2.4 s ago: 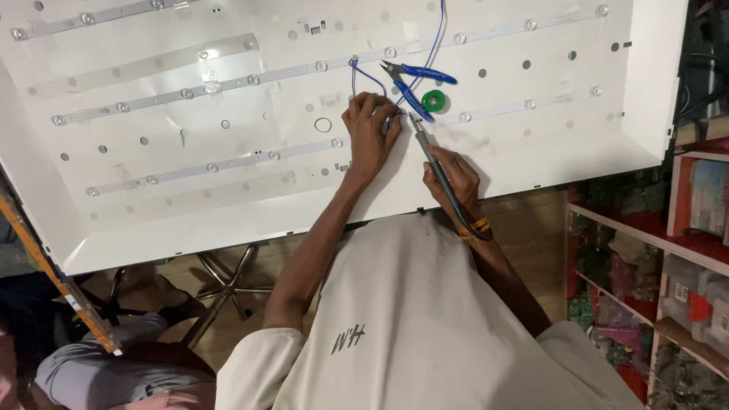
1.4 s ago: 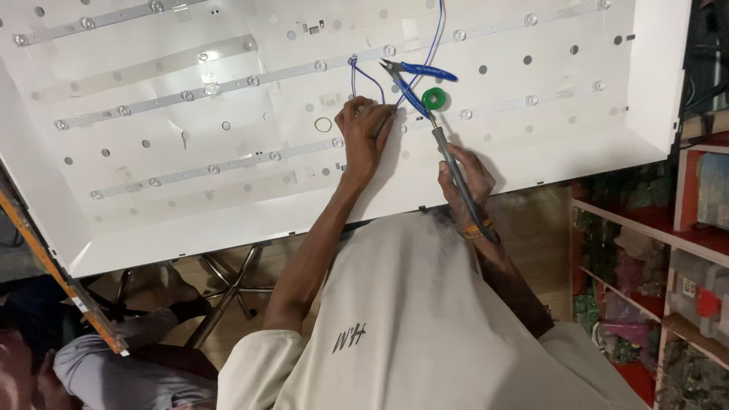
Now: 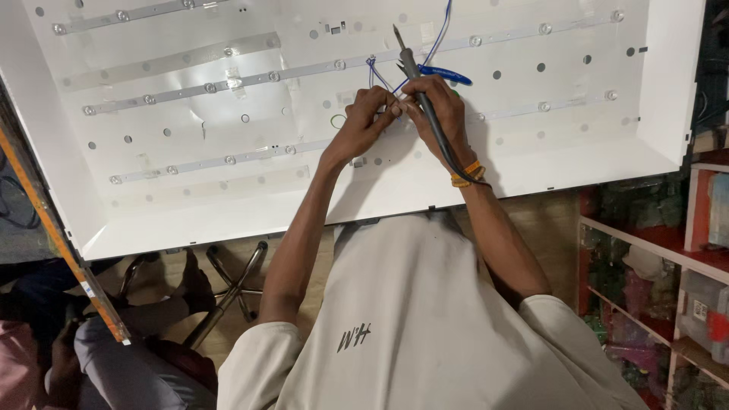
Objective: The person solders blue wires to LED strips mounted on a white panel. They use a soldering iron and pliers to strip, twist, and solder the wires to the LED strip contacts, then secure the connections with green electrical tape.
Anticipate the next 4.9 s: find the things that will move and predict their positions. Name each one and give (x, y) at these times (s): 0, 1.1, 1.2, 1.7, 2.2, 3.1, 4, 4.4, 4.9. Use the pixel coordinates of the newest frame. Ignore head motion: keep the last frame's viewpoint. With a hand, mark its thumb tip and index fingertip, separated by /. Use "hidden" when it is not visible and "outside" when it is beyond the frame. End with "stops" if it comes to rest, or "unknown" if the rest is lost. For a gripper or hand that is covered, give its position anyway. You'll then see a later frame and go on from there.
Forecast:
blue-handled cutting pliers: (437, 74) (437, 74) (437, 74) (437, 74) (437, 74) (437, 74) (437, 74) (437, 74) (420, 74)
green solder spool: hidden (446, 90) (438, 69) (395, 30) stops
grey soldering iron: (415, 77) (458, 72) (454, 45) (416, 5) (415, 80) (405, 84) (401, 83) (405, 82) (450, 69)
long blue and white wire: (432, 52) (416, 41) (415, 41) (392, 68) (422, 39) stops
left hand: (398, 112)/(396, 110) (362, 85)/(359, 77) (361, 82)/(360, 77) (358, 57)/(357, 55) (371, 44)/(368, 43) (374, 42)/(370, 43) (372, 44)/(368, 44) (371, 44)/(369, 46) (375, 58)/(374, 56)
right hand: (401, 101)/(407, 88) (432, 97)/(444, 75) (424, 74)/(438, 53) (390, 37)/(398, 12) (410, 87)/(417, 73) (404, 93)/(408, 79) (401, 94)/(407, 81) (405, 95)/(411, 82) (415, 106)/(437, 75)

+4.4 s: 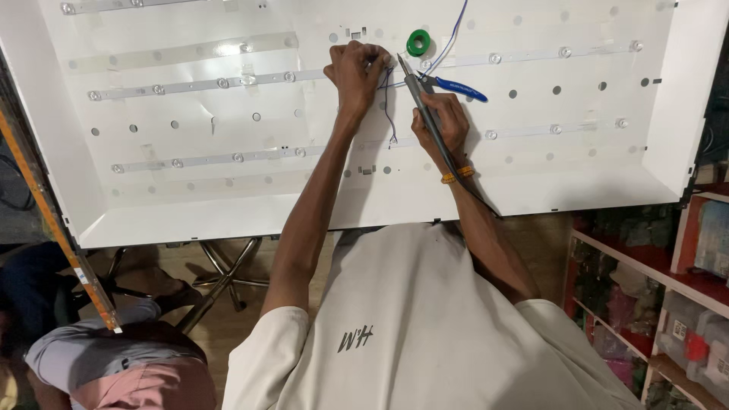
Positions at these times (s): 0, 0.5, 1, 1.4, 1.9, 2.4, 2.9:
blue-handled cutting pliers: (447, 88) (437, 94) (442, 97) (466, 98) (425, 103) stops
grey soldering iron: (418, 98) (463, 89) (474, 91) (497, 97) (460, 93) stops
left hand: (387, 57)/(384, 59) (391, 73)/(390, 70) (397, 80)/(399, 74) (388, 68)/(395, 67) (403, 72)/(409, 69) (405, 75)/(411, 72) (407, 78)/(412, 76)
right hand: (416, 110)/(424, 98) (426, 122)/(451, 94) (446, 113)/(460, 102) (467, 110)/(484, 100) (433, 112)/(452, 98) stops

